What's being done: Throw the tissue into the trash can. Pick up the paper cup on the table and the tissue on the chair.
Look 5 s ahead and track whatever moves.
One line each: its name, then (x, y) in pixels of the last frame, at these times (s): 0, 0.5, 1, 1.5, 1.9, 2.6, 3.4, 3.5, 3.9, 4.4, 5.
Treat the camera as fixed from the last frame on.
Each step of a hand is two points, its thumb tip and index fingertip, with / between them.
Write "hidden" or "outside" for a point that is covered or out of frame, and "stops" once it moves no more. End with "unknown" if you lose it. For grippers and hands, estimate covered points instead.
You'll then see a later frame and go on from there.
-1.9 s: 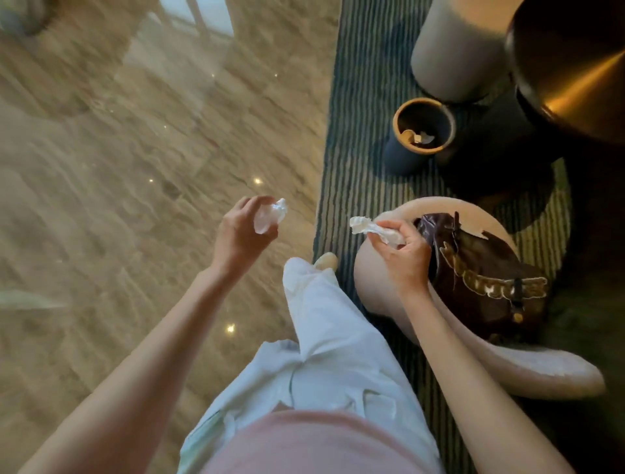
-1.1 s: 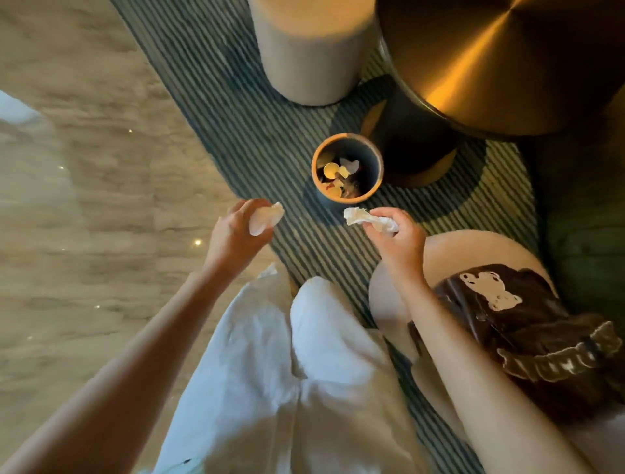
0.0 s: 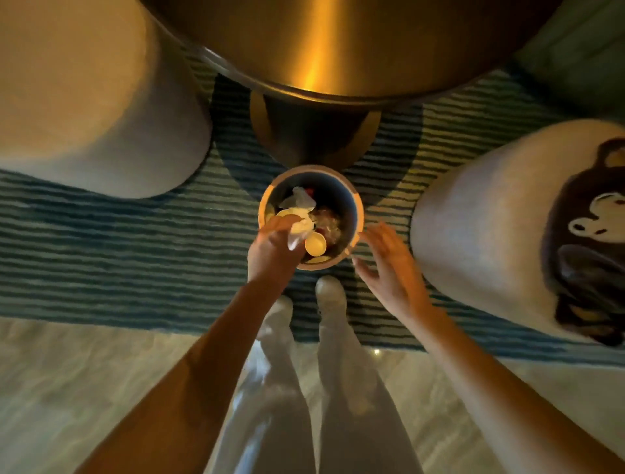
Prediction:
left hand: (303, 238)/(294, 217) (334, 251)/(334, 217) outside unknown
right hand: (350, 260)/(358, 233) (405, 308)/(436, 283) outside unknown

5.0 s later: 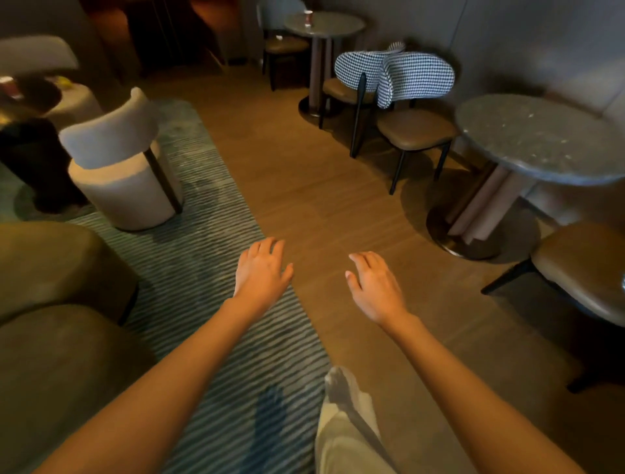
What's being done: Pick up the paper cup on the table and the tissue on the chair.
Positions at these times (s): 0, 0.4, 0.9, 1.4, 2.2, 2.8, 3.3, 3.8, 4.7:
red paper cup: (309, 18) (309, 18) (309, 18) (309, 18) (309, 18) (309, 18) (309, 18) (309, 18) outside
left hand: (292, 262)/(280, 239) (299, 169)/(288, 158) (261, 107)/(253, 103) (262, 63)/(256, 60) (252, 28)/(248, 26) (267, 12)/(264, 10) (275, 10)/(273, 9) (289, 11)/(287, 11) (277, 7)/(274, 7)
right hand: (349, 269)/(352, 253) (353, 164)/(355, 159) (305, 98)/(307, 94) (297, 60)/(299, 60) (278, 25)/(279, 22) (288, 8)/(289, 8) (293, 9)/(295, 8) (306, 15)/(317, 12) (290, 3)/(296, 1)

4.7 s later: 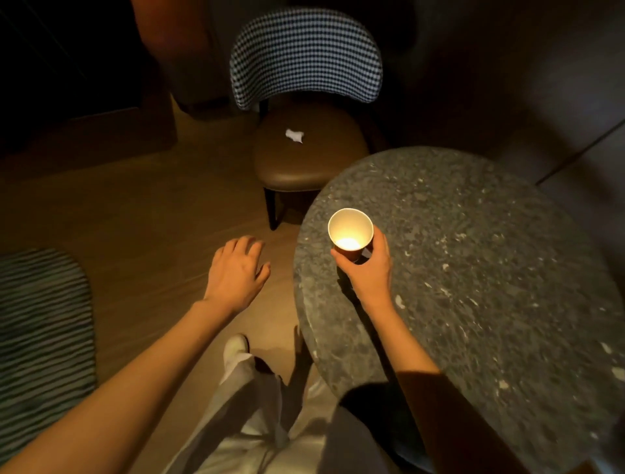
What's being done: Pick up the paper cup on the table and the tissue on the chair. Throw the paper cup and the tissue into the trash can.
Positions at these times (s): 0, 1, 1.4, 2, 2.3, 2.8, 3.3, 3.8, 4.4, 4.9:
red paper cup: (351, 234) (313, 111) (325, 132) (314, 136) (313, 111) (277, 138) (104, 296) outside outside hidden
small white tissue piece: (294, 136) (294, 136) (294, 136) (304, 140) (301, 110) (282, 117) (192, 239) outside outside hidden
left hand: (268, 262)/(261, 242) (272, 110)/(274, 100) (296, 132)/(298, 124) (300, 138)/(305, 134) (297, 110)/(305, 103) (274, 117)/(287, 113) (182, 231)/(198, 239) outside outside unknown
right hand: (333, 252)/(364, 223) (298, 117)/(323, 111) (311, 136)/(333, 136) (301, 139)/(320, 139) (299, 114)/(321, 115) (265, 134)/(287, 145) (117, 272)/(110, 311) outside outside unknown

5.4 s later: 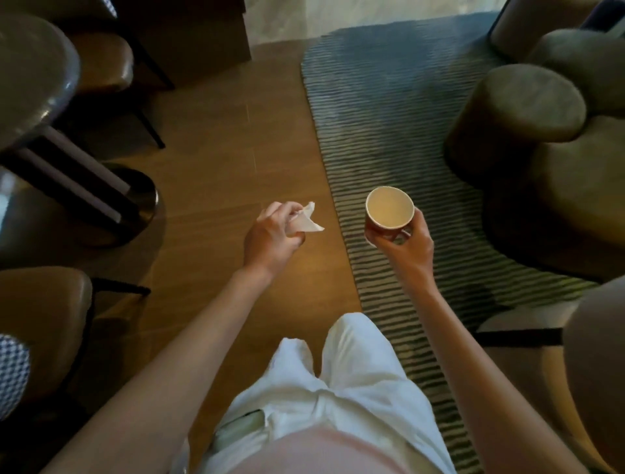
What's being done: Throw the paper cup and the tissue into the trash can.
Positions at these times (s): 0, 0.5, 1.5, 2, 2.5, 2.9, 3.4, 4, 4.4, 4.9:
red paper cup: (389, 213) (400, 118) (431, 12) outside outside outside outside outside outside outside
small white tissue piece: (305, 221) (336, 65) outside outside outside outside outside outside outside outside
left hand: (299, 236)/(302, 211) (331, 75)/(334, 58) outside outside outside outside outside outside outside outside
right hand: (367, 233)/(398, 205) (390, 76)/(411, 59) outside outside outside outside outside outside outside outside

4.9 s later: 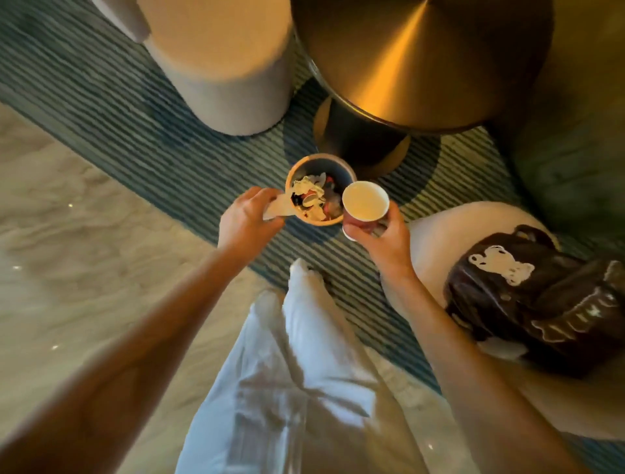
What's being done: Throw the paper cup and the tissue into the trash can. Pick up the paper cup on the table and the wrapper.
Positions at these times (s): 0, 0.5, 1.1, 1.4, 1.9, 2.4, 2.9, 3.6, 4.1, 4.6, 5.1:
red paper cup: (363, 208) (364, 206) (343, 201) (314, 201) (314, 201) (314, 201) (314, 201) hidden hidden hidden hidden
small white tissue piece: (280, 206) (317, 161) (308, 169) (308, 169) hidden hidden hidden hidden hidden hidden hidden
left hand: (280, 218)/(279, 195) (313, 166)/(319, 151) (298, 173)/(308, 157) (298, 157)/(306, 144) (287, 162)/(305, 143) (313, 326)/(335, 308) outside outside outside outside outside
right hand: (344, 227)/(373, 195) (344, 182)/(367, 170) (320, 178)/(347, 183) (323, 185)/(345, 180) (328, 200)/(352, 193) (329, 425)/(357, 423) outside outside outside outside outside

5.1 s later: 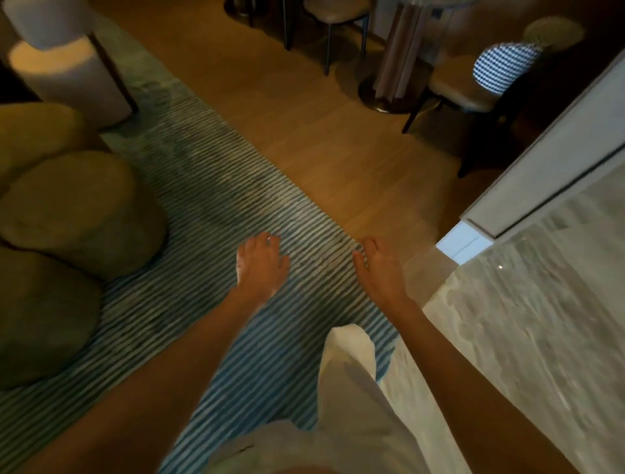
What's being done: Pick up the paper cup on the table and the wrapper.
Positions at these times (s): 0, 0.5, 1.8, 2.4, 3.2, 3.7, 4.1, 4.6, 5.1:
left hand: (285, 255)/(274, 239) (295, 128)/(284, 119) outside outside outside outside outside outside outside
right hand: (357, 251)/(360, 239) (338, 114)/(337, 110) outside outside outside outside outside outside outside

